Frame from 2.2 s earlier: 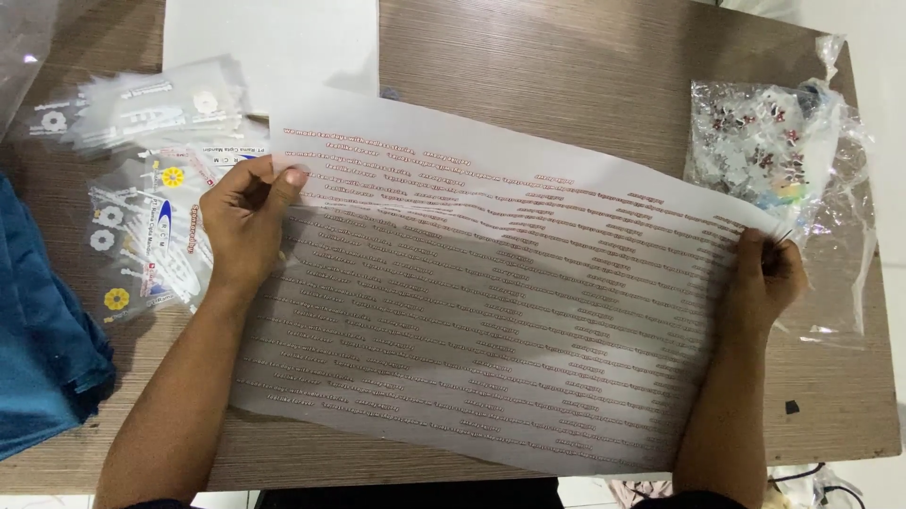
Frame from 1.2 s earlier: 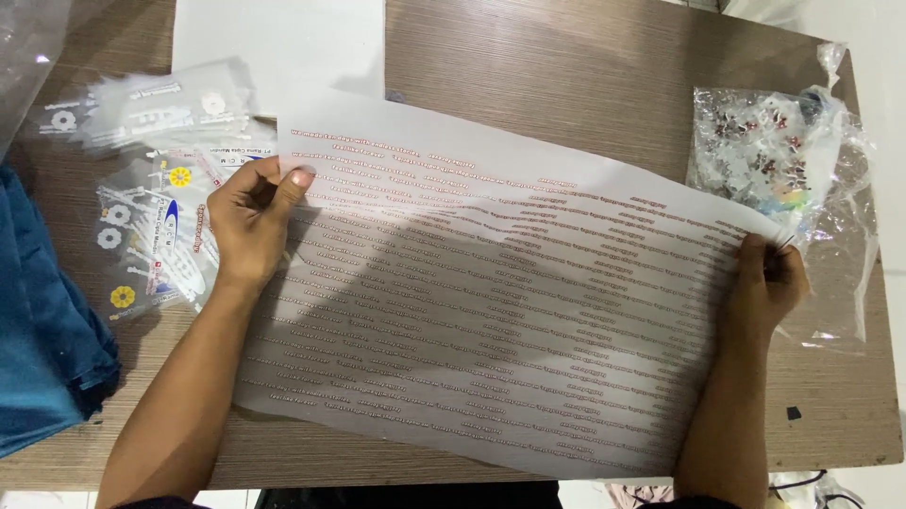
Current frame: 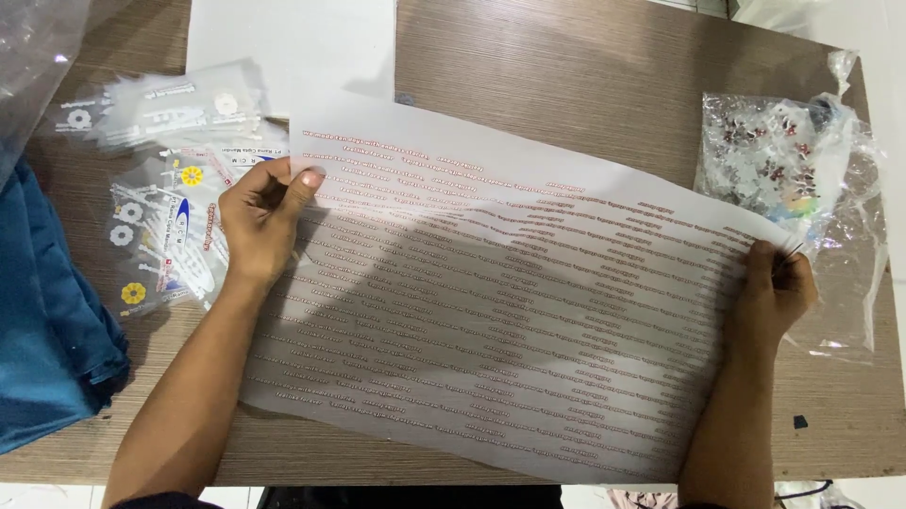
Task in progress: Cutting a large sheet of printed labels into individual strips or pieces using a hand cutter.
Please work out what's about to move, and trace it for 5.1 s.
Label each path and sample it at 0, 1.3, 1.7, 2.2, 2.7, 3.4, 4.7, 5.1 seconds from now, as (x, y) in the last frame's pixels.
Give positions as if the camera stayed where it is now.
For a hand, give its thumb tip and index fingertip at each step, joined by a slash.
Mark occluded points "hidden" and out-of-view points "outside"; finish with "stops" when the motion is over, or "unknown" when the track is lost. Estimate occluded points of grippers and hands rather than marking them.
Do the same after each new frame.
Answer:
translucent sheet of printed red text labels: (498, 291) (498, 292) (498, 292) (498, 292) (498, 291) (509, 285) (540, 258) (536, 249)
blue-handled thread snips: (783, 266) (783, 267) (783, 267) (784, 266) (783, 266) (818, 275) hidden (564, 470)
left hand: (313, 175)/(308, 165) (315, 174)/(311, 164) (315, 175)/(311, 163) (314, 174)/(309, 165) (314, 175)/(308, 166) (308, 169)/(301, 171) (328, 249)/(310, 209) (443, 459)/(447, 390)
right hand: (764, 244)/(761, 261) (764, 245)/(759, 268) (764, 243)/(760, 262) (764, 244)/(761, 270) (764, 244)/(762, 270) (794, 244)/(796, 283) unknown

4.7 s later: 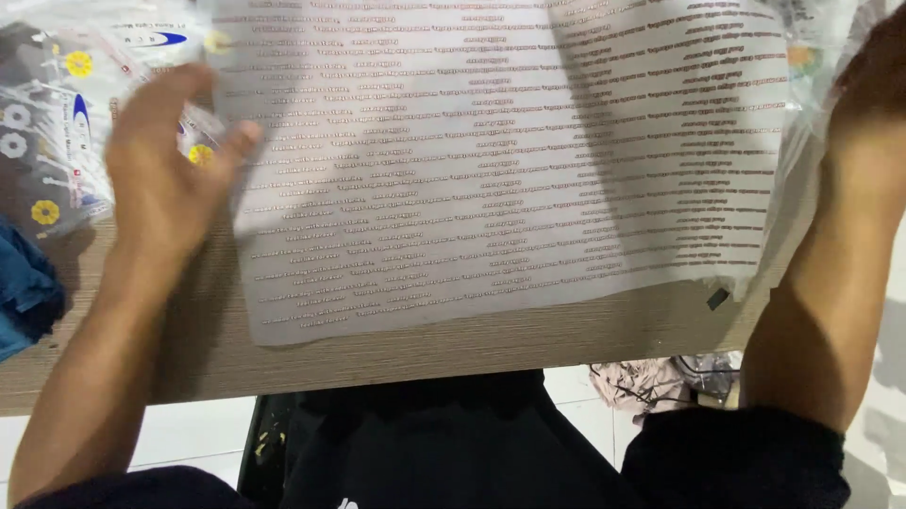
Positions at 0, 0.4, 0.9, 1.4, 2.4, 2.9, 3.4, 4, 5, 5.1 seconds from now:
translucent sheet of printed red text labels: (503, 127) (498, 121) (489, 132) (479, 133) (473, 141) (467, 139) (460, 115) (407, 141) (409, 150) (410, 157)
blue-handled thread snips: hidden (537, 346) (485, 374) (474, 344) (604, 321) (769, 287) (633, 332) (524, 360) (560, 304) (561, 303)
left hand: (251, 133)/(215, 78) (415, 351)/(413, 283) (443, 360)/(430, 341) (448, 330)/(431, 290) (451, 312)/(444, 281) (451, 320)/(442, 286) (458, 356)/(462, 270) (344, 272)/(348, 243) (351, 277)/(349, 243) (365, 294)/(370, 255)

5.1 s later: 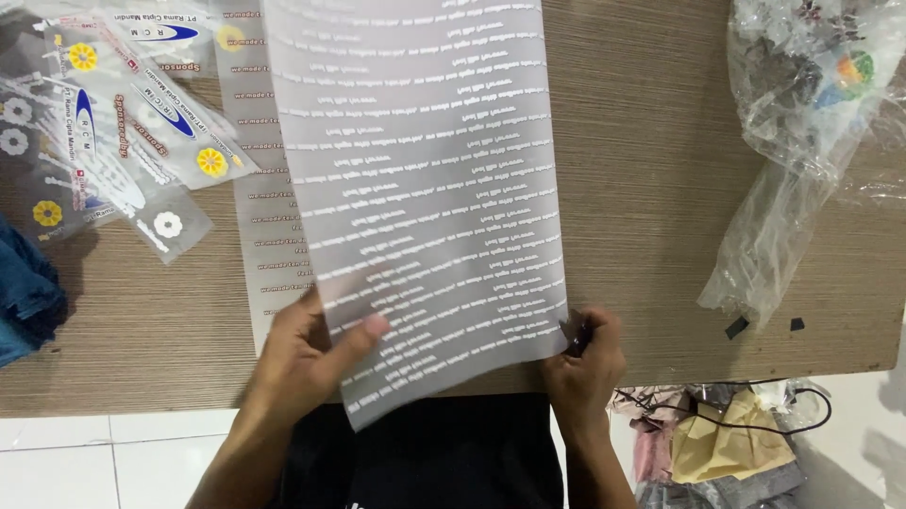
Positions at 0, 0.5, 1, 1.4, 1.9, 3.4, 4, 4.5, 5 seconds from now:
translucent sheet of printed red text labels: (432, 170) (466, 167) (490, 153) (529, 158) (505, 153) (494, 174) stops
blue-handled thread snips: (579, 334) (638, 336) (660, 335) (710, 345) (627, 405) (602, 348) (603, 347) (591, 347) (577, 346)
left hand: (380, 327)/(386, 279) (446, 359)/(450, 287) (423, 307)/(430, 265) (418, 315)/(420, 277) (443, 340)/(449, 315) (480, 352)/(482, 319) stops
right hand: (551, 325)/(575, 318) (613, 320)/(616, 306) (654, 311)/(650, 308) (694, 302)/(712, 294) (652, 389)/(611, 392) (581, 351)/(608, 327) (584, 348)/(610, 335) (573, 349)/(599, 332) (562, 352)/(586, 333)

